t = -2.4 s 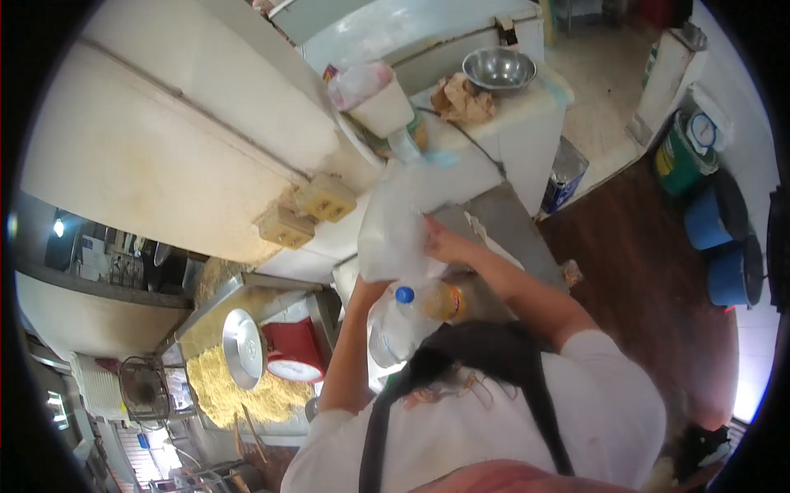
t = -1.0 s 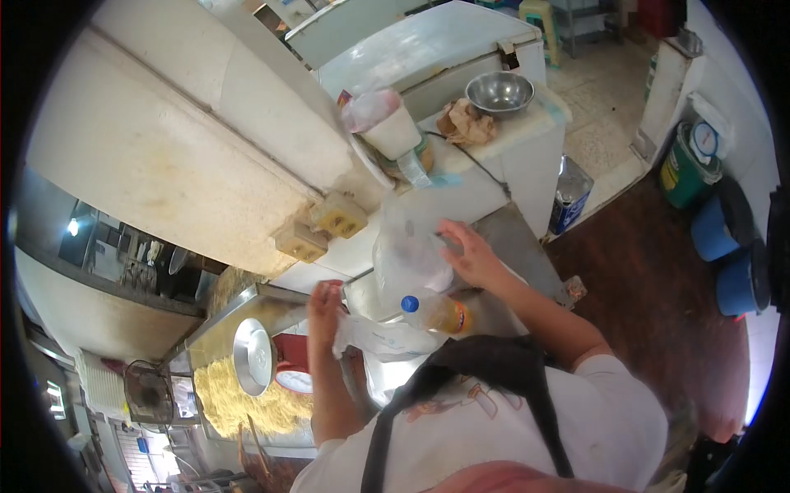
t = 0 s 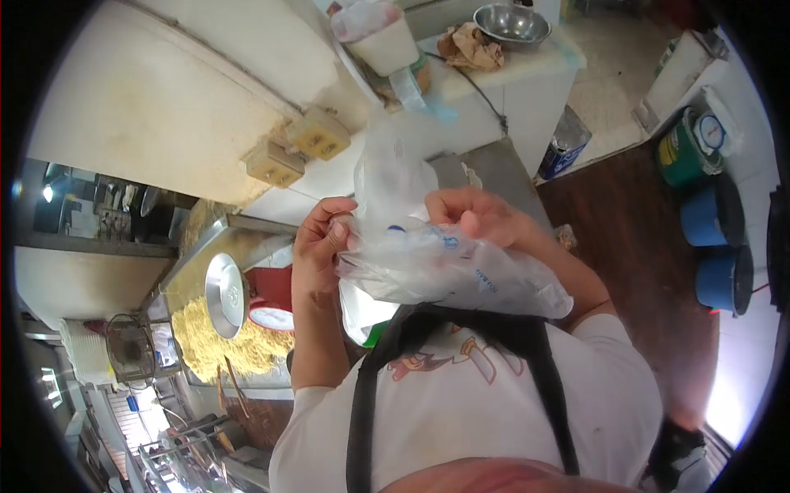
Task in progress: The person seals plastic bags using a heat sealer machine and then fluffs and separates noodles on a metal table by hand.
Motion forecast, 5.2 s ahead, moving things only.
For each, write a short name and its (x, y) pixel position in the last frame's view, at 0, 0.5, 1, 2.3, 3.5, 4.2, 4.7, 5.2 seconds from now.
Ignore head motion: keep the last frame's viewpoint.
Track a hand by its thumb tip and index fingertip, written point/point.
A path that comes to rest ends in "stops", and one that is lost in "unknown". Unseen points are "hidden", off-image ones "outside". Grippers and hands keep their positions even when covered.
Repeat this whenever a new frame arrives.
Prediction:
plastic bottle with blue cap and orange label: (423, 244) (423, 244) (423, 244) (423, 244) (423, 244) (415, 239) (400, 236) (409, 244)
clear plastic bag with blue print: (451, 269) (437, 232) (419, 237) (425, 227) (425, 227) (423, 237) (412, 235) (414, 241)
small white label sticker: hidden hidden hidden (406, 97) (421, 89) (466, 194) (408, 231) hidden
left hand: (344, 219)/(352, 206) (389, 239)/(391, 238) (382, 246)/(379, 249) (409, 107)/(407, 101) (411, 120)/(401, 104) (396, 233)/(389, 215) (386, 220)/(380, 204) (391, 237)/(384, 219)
right hand: (455, 229)/(463, 245) (447, 228)/(438, 220) (458, 169)/(460, 159) (405, 98)/(409, 93) (430, 81)/(427, 87) (476, 195)/(479, 192) (422, 254)/(419, 244) (416, 218)/(421, 196)

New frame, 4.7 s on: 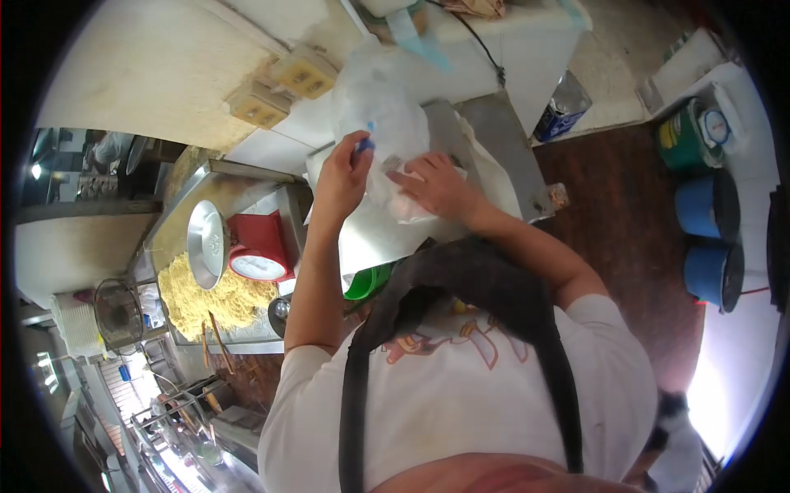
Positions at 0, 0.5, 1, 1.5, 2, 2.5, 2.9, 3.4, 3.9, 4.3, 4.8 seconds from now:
plastic bottle with blue cap and orange label: (385, 175) (395, 183) (408, 189) stops
clear plastic bag with blue print: (397, 173) (399, 181) (398, 180) (382, 186) (416, 225) (497, 85) (397, 112) (366, 122) (370, 121) (386, 113) (384, 118)
stack of opened translucent plastic bags: (377, 105) (377, 105) (377, 105) (377, 105) (377, 105) (377, 105) (377, 105) (377, 105) (377, 105) (379, 129) (376, 130)
left hand: (369, 153)/(365, 137) (373, 170)/(368, 151) (376, 208)/(354, 179) (295, 268)/(304, 256) (307, 302)/(320, 282) (311, 149)/(345, 98) (266, 104)/(294, 84) unknown
right hand: (407, 192)/(403, 180) (402, 155)/(409, 135) (416, 183)/(425, 138) (422, 154)/(416, 149) (443, 197)/(425, 183) (436, 86)/(425, 76) (422, 62)/(414, 53) (399, 103)/(393, 97) (402, 102)/(402, 100) (411, 114)/(412, 111) (415, 115)/(415, 103)

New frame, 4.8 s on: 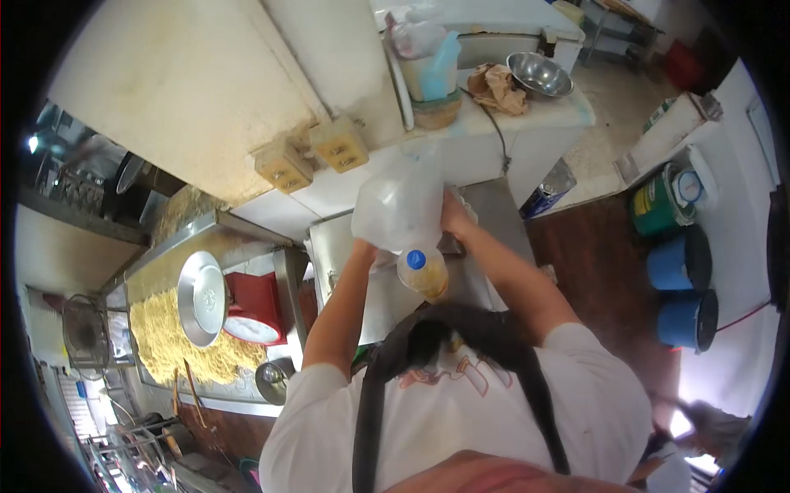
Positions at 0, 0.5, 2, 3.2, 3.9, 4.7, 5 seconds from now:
plastic bottle with blue cap and orange label: (425, 274) (425, 274) (513, 283) (332, 443) (276, 479) (216, 476) (193, 466)
clear plastic bag with blue print: (400, 200) (404, 197) (319, 275) (348, 319) (345, 295) stops
stack of opened translucent plastic bags: (402, 216) (402, 212) (341, 329) (338, 346) (351, 307) stops
left hand: (375, 214)/(373, 204) (414, 237)/(404, 217) (300, 295)/(276, 290) (346, 458)/(320, 435) (285, 489)/(270, 473) (217, 475)/(210, 472) (195, 468)/(188, 463)
right hand: (434, 202)/(433, 189) (415, 227)/(410, 202) (526, 264)/(534, 254) (324, 353)/(300, 334) (295, 474)/(287, 457) (206, 467)/(204, 462) (190, 456)/(189, 450)

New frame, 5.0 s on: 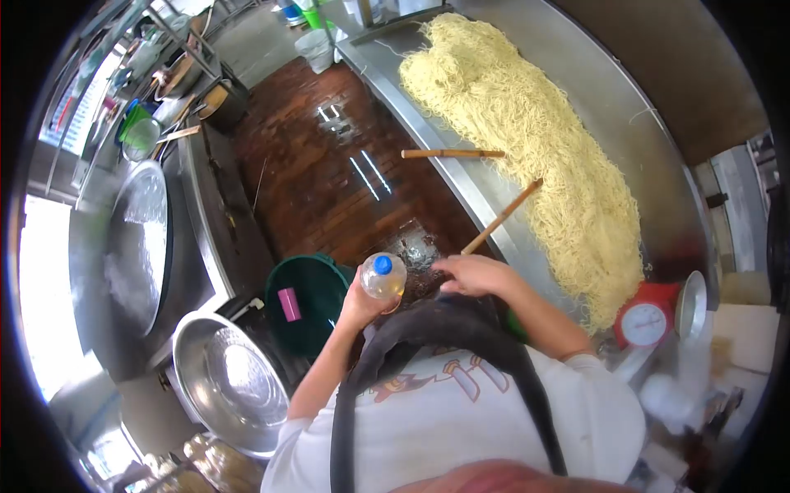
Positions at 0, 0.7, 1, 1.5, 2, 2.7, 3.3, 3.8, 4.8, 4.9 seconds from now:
plastic bottle with blue cap and orange label: (383, 279) (318, 104) (293, 62) outside outside outside outside outside hidden hidden
long wooden stick: (452, 154) (452, 154) (452, 154) (452, 154) (452, 154) (452, 154) (452, 154) (452, 154) (464, 123) (464, 139)
long wooden stick: (501, 217) (501, 217) (501, 217) (501, 217) (501, 217) (501, 217) (501, 217) (501, 217) (499, 179) (489, 157)
left hand: (400, 297)/(379, 262) (329, 112)/(320, 96) (295, 67)/(298, 56) (294, 3)/outside outside outside (311, 28)/(312, 30) (343, 78)/(347, 83) (453, 119)/(445, 125) (459, 137)/(448, 146)
right hand: (445, 289)/(438, 266) (357, 121)/(353, 111) (323, 86)/(327, 81) (310, 42)/(317, 41) (319, 6)/(326, 5) (296, 7)/(307, 7) (283, 47)/(297, 50) (297, 76)/(315, 82) (453, 183)/(448, 183) (446, 156)/(440, 157)

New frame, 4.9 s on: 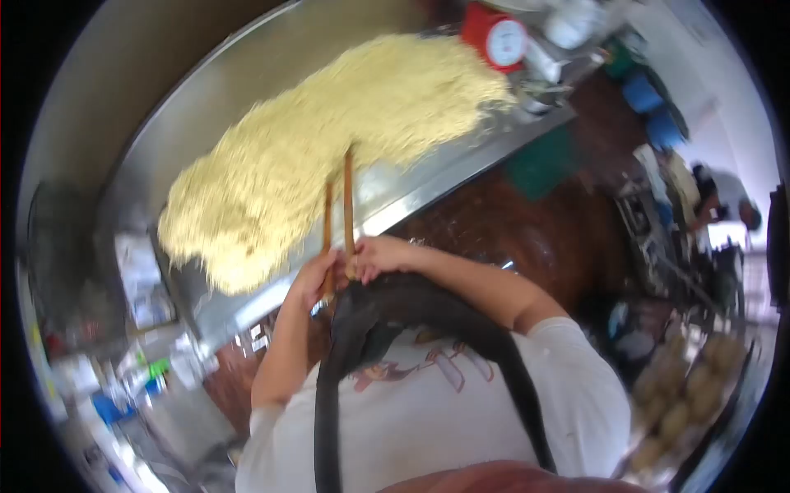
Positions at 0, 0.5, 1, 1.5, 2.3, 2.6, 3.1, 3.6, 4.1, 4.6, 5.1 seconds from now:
stack of opened translucent plastic bags: (570, 27) (570, 27) (570, 27) (570, 27) (570, 27) (570, 27) (570, 27) (570, 27) (570, 27) (571, 27) (585, 39)
small white label sticker: hidden hidden hidden hidden hidden hidden hidden hidden hidden (581, 13) (602, 35)
long wooden stick: (328, 237) (259, 282) (186, 332) (180, 294) (177, 282) (177, 282) hidden hidden hidden hidden hidden
long wooden stick: (349, 210) (303, 287) (190, 322) (190, 292) (192, 288) (192, 288) hidden hidden hidden hidden hidden
left hand: (334, 247)/(344, 258) (262, 359)/(258, 348) (220, 379)/(212, 381) (209, 327)/(196, 334) (387, 211)/(379, 224) (493, 205)/(489, 207) (554, 143)/(550, 144) (635, 108)/(631, 108) (621, 61)/(612, 48) (585, 18)/outside (596, 37)/(588, 25)
right hand: (356, 262)/(355, 268) (387, 258)/(375, 251) (343, 259)/(334, 250) (315, 265)/(314, 252) (450, 265)/(450, 250) (538, 255)/(534, 241) (609, 187)/(605, 178) (636, 166)/(633, 164) (661, 115)/(658, 110) (643, 78)/(638, 75) (608, 39)/(607, 29)

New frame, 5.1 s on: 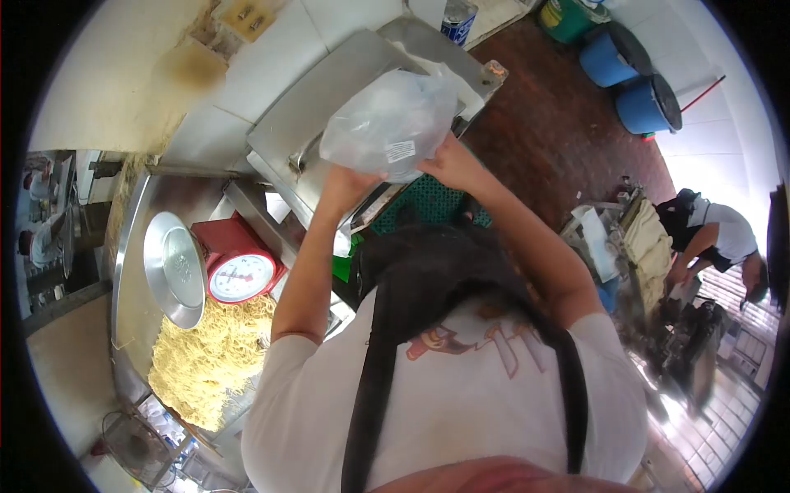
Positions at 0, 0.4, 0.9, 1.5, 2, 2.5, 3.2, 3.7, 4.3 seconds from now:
clear plastic bag with blue print: (389, 123) (384, 121) (374, 125) (367, 123) (379, 116) (384, 109) (381, 114) stops
stack of opened translucent plastic bags: (393, 138) (386, 136) (378, 140) (373, 137) (375, 134) (380, 128) (378, 137) stops
small white label sticker: (400, 150) (396, 147) (380, 156) (368, 154) (384, 146) (390, 135) (391, 140) (391, 148) (380, 146)
left hand: (381, 173)/(360, 140) (389, 169)/(378, 142) (352, 135)/(349, 126) (319, 128)/(343, 120) (329, 115)/(344, 110) (341, 103)/(349, 99) (354, 125)/(354, 109) (345, 114)/(347, 106) (332, 114)/(345, 108)
right hand: (416, 161)/(418, 119) (428, 137)/(424, 110) (431, 123)/(428, 122) (434, 113)/(427, 115) (430, 109)/(419, 109) (418, 109)/(412, 106) (411, 117)/(409, 110) (412, 119)/(409, 109) (406, 116)/(404, 111)

